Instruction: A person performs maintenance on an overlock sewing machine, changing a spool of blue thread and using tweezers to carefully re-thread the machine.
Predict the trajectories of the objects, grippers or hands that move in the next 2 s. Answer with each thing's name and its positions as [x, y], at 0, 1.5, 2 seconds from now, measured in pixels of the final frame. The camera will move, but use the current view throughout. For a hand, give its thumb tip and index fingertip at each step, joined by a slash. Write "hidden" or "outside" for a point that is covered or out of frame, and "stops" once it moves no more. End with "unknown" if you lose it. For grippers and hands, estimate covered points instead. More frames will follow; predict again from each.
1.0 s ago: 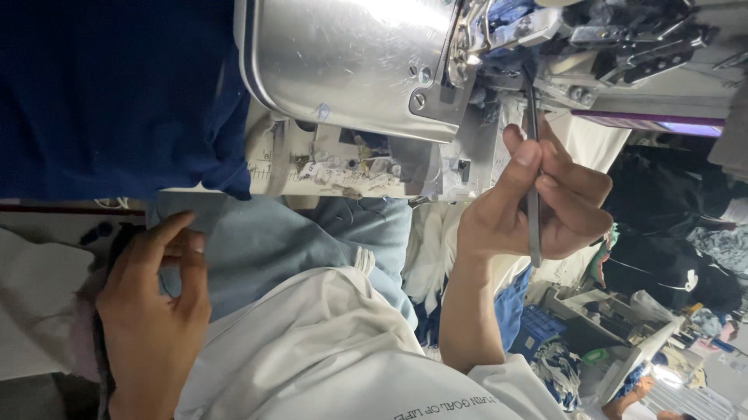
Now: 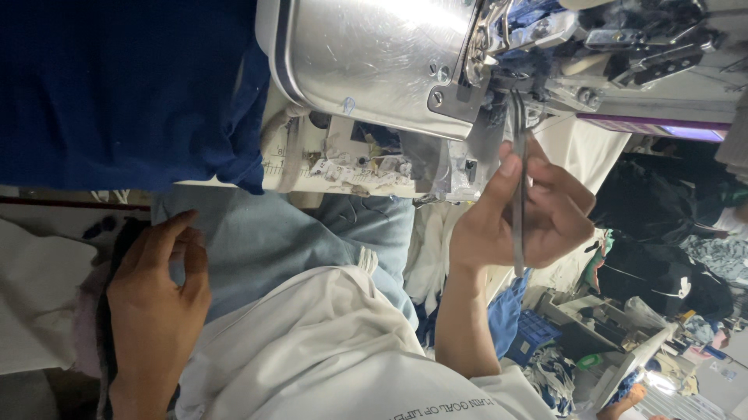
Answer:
metal tweezers: [519, 182] [573, 215] [588, 232]
left hand: [192, 246]/[194, 222] [525, 224]/[527, 185] [511, 170]/[508, 172]
right hand: [522, 164]/[540, 194] [568, 202]/[583, 218] [584, 222]/[597, 228]

